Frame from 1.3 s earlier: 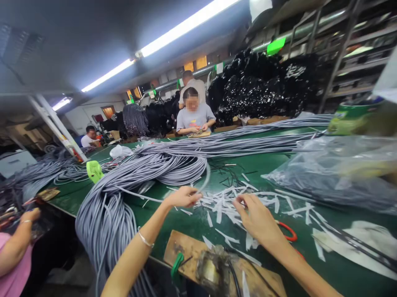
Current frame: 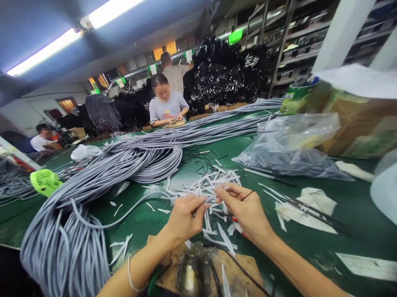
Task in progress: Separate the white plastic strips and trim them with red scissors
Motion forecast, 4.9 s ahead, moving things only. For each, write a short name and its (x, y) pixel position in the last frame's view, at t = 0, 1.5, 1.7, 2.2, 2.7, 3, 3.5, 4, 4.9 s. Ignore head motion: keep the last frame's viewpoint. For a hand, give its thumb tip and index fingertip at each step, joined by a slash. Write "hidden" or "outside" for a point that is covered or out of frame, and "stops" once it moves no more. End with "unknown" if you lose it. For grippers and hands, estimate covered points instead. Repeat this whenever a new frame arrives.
left hand: (205, 201)/(209, 200) (199, 203)/(206, 198) (191, 198)/(195, 195) (194, 202)/(198, 197) (197, 204)/(202, 198) (195, 199)/(199, 197) (195, 197)/(201, 198) (193, 194)/(196, 198) (187, 190)/(190, 201)
right hand: (212, 189)/(215, 193) (206, 203)/(202, 207) (207, 200)/(207, 211) (208, 200)/(206, 211) (207, 200)/(211, 219) (195, 227)/(196, 238) (204, 198)/(212, 219) (196, 222)/(196, 231) (196, 223)/(195, 231)

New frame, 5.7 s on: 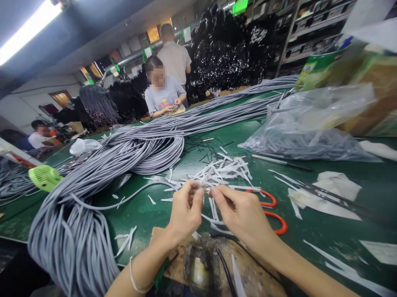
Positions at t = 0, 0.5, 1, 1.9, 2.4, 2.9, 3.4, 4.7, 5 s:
left hand: (203, 188)/(204, 195) (207, 192)/(209, 197) (203, 190)/(208, 200) (211, 193)/(216, 199) (212, 196)/(214, 202) (214, 194)/(208, 207) (211, 190)/(213, 204) (216, 200)/(222, 205) (211, 193)/(211, 202)
right hand: (213, 188)/(217, 206) (215, 189)/(215, 204) (240, 164)/(234, 178) (228, 185)/(224, 192) (219, 191)/(217, 198) (216, 192)/(212, 190) (216, 181)/(213, 178) (220, 179)/(215, 186) (218, 187)/(218, 191)

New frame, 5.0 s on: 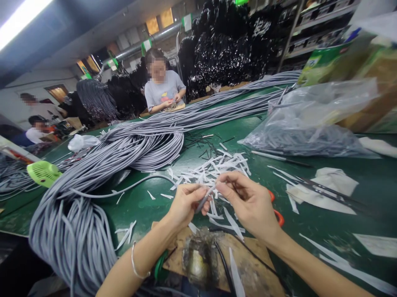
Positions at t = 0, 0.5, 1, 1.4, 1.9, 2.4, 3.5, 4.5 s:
left hand: (211, 188)/(210, 197) (207, 182)/(208, 193) (203, 191)/(208, 193) (202, 189)/(200, 208) (197, 182)/(201, 168) (206, 189)/(209, 202) (198, 189)/(209, 181) (206, 195)/(212, 200)
right hand: (217, 183)/(217, 186) (200, 197)/(197, 203) (214, 187)/(207, 197) (217, 188)/(210, 196) (208, 202)/(204, 213) (219, 187)/(215, 191) (213, 191)/(216, 214) (217, 188)/(215, 199)

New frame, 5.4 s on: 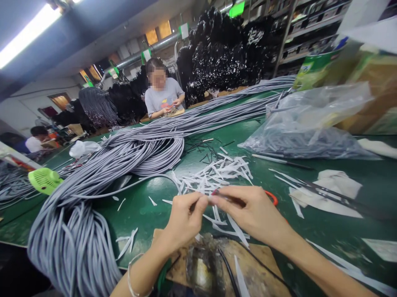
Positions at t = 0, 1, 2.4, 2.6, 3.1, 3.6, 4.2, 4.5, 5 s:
gray cable with split end: (158, 175) (160, 176) (148, 179) (150, 179) (153, 177) (155, 176) (155, 176) (157, 177) (152, 176)
red-handled scissors: (270, 199) hidden (227, 197) (228, 207) (230, 207) (241, 195) (233, 198) (238, 191) (219, 204)
left hand: (206, 197)/(210, 211) (215, 205)/(225, 206) (182, 202)/(194, 211) (183, 205)/(196, 211) (195, 209)/(211, 218) (206, 203)/(212, 201) (199, 185)/(207, 198) (207, 196)/(204, 194) (188, 195)/(189, 206)
right hand: (212, 194)/(216, 202) (221, 193)/(230, 211) (226, 198)/(232, 203) (214, 200)/(225, 201) (215, 198)/(239, 209) (212, 192)/(228, 195) (208, 194)/(224, 197) (211, 188)/(225, 193) (209, 197)/(223, 207)

